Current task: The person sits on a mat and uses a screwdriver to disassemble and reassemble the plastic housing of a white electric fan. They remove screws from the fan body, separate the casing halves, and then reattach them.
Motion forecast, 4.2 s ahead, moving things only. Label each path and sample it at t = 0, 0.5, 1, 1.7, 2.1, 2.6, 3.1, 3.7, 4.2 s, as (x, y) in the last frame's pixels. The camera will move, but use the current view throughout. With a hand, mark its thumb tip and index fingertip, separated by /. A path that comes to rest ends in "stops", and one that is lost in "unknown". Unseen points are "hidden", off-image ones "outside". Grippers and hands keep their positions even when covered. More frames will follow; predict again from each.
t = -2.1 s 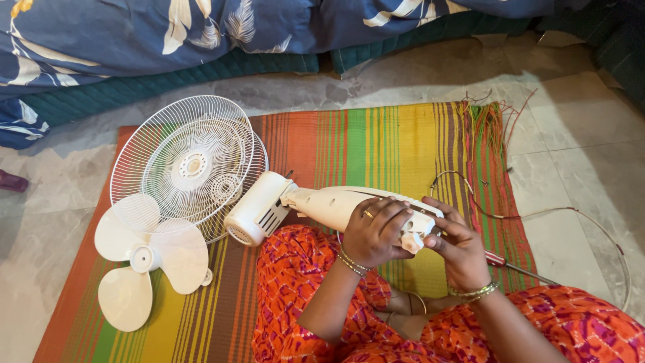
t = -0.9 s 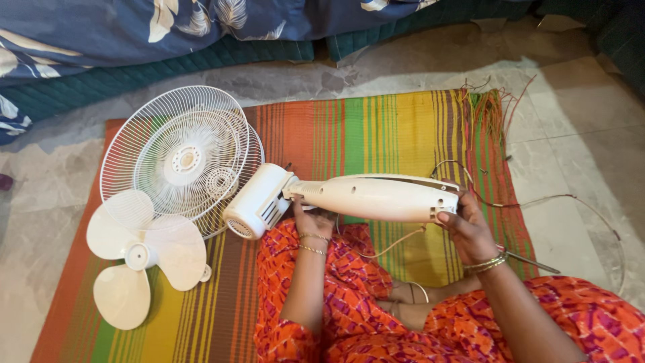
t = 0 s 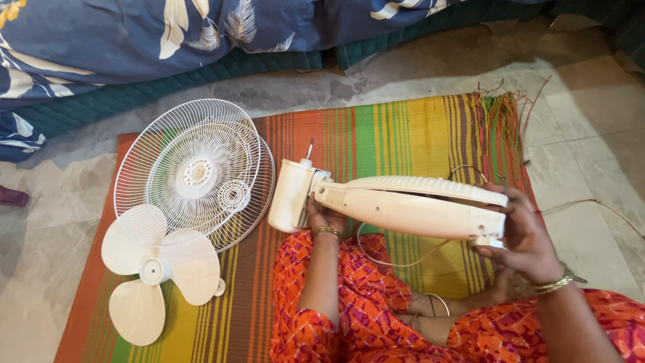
white fan body with motor: (388, 205) (401, 197) (392, 195) (400, 188) (398, 196) (403, 191) (411, 192) (417, 190) (418, 183)
left hand: (311, 194)/(324, 183) (319, 204)/(320, 179) (325, 202)/(325, 175) (332, 182)/(330, 165) (338, 176)/(341, 168) (330, 178)/(342, 171) (302, 196)/(310, 195) (328, 217)/(292, 173) (322, 195)/(290, 172)
right hand: (483, 250)/(487, 200) (500, 229)/(503, 190) (482, 212)/(497, 195) (492, 217)/(500, 202) (503, 224)/(497, 226) (478, 232)/(499, 209) (487, 223)/(504, 209) (495, 216)/(513, 206) (498, 212)/(520, 204)

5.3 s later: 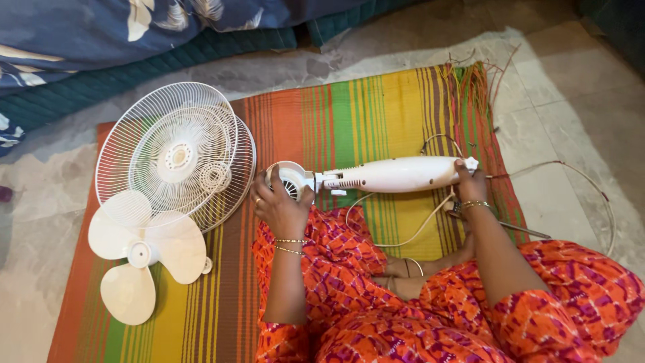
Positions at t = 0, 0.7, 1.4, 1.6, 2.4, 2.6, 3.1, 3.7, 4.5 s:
red and black handled screwdriver: (499, 223) (499, 223) (499, 223) (451, 211) (454, 214) (465, 202) (393, 175) (347, 165) (301, 165)
left hand: (307, 189)/(274, 168) (377, 207)/(367, 193) (351, 185)/(351, 186) (341, 181)/(347, 183) (346, 184)/(347, 180) (346, 184)/(346, 180) (346, 183)/(350, 173) (342, 183)/(345, 176) (344, 184)/(347, 178)
right hand: (459, 162)/(464, 168) (458, 166)/(463, 173) (465, 224)/(479, 200) (461, 222)/(473, 207) (454, 222)/(469, 210) (475, 213)/(497, 205) (447, 210)/(484, 192) (378, 232)/(395, 209) (347, 211)/(375, 203)

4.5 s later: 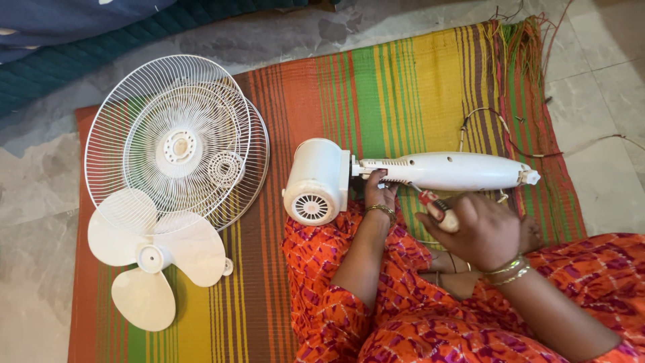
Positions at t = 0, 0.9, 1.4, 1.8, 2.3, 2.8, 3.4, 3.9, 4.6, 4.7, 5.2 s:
red and black handled screwdriver: (431, 203) (425, 214) (433, 226) (433, 218) (442, 224) (439, 218) (446, 219) (442, 216) (447, 222) (445, 220) (442, 213)
right hand: (417, 218)/(453, 207) (433, 252)/(422, 216) (447, 242)/(430, 229) (449, 243)/(437, 213) (447, 237)/(438, 215) (445, 246)/(431, 226) (435, 250)/(442, 201) (432, 243)/(452, 207) (435, 274)/(425, 231) (423, 260)/(428, 208) (435, 245)/(455, 209)

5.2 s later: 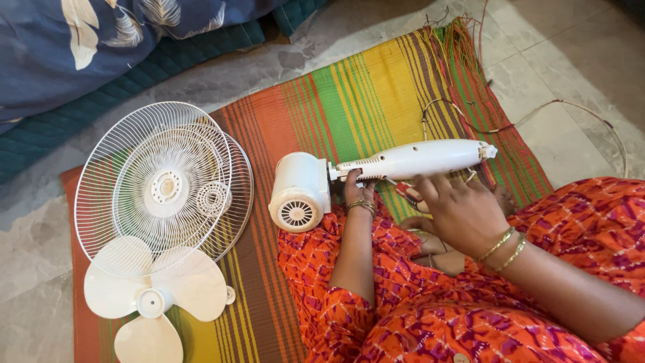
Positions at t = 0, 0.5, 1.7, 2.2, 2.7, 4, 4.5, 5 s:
white fan body with motor: (389, 163) (390, 164) (390, 167) (390, 163) (388, 163) (387, 143) (378, 147) (384, 147)
red and black handled screwdriver: (405, 191) (405, 190) (420, 170) (492, 94) (511, 103) (436, 140) stops
left hand: (357, 171)/(356, 167) (358, 171)/(355, 168) (359, 174)/(356, 172) (382, 178)/(347, 189) (430, 189)/(439, 143) (409, 162)/(399, 113) (408, 164)/(400, 113) (416, 167)/(411, 112)
right hand: (412, 227)/(423, 191) (418, 222)/(410, 194) (436, 184)/(433, 170) (522, 92)/(530, 77) (571, 86)/(568, 92) (486, 92)/(468, 104) (480, 108)/(459, 113) (481, 113)/(462, 101)

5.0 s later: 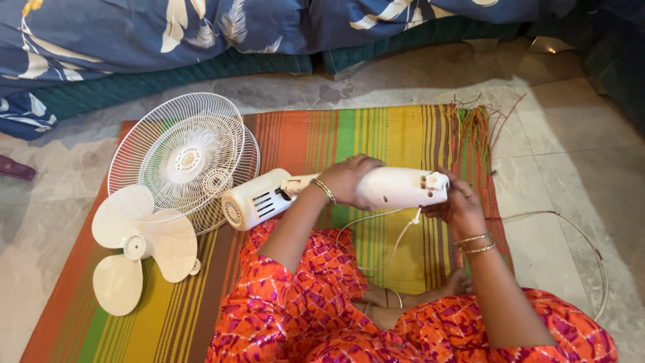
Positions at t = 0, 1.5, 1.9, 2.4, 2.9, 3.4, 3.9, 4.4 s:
white fan body with motor: (358, 188) (350, 188) (350, 186) (342, 187) (344, 195) stops
left hand: (370, 211)/(382, 165) (387, 216)/(397, 167) (391, 218)/(397, 169) (409, 221)/(389, 183) (346, 200)/(366, 195) (350, 202)/(368, 200) (355, 205)/(372, 200) (356, 204)/(374, 200)
right hand: (448, 189)/(437, 174) (438, 214)/(431, 176) (425, 201)/(437, 171) (423, 192)/(440, 181) (441, 207)/(437, 187) (422, 213)/(424, 210) (466, 191)/(471, 191) (380, 222)/(381, 218)

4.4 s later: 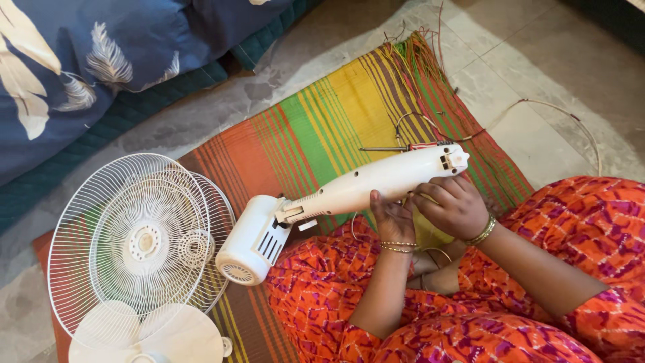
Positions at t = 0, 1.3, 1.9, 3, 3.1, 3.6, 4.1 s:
red and black handled screwdriver: (415, 147) (415, 147) (418, 143) (432, 218) (430, 219) (422, 214) (432, 209)
left hand: (372, 194)/(380, 179) (373, 199)/(379, 185) (376, 201)/(380, 186) (380, 201)/(382, 185) (381, 201)/(382, 185) (384, 201)/(379, 186) (393, 199)/(380, 191)
right hand: (416, 201)/(416, 197) (463, 152)/(466, 133) (441, 151)/(452, 133) (443, 235)/(455, 203) (439, 236)/(452, 204) (425, 226)/(432, 199) (443, 222)/(447, 197)

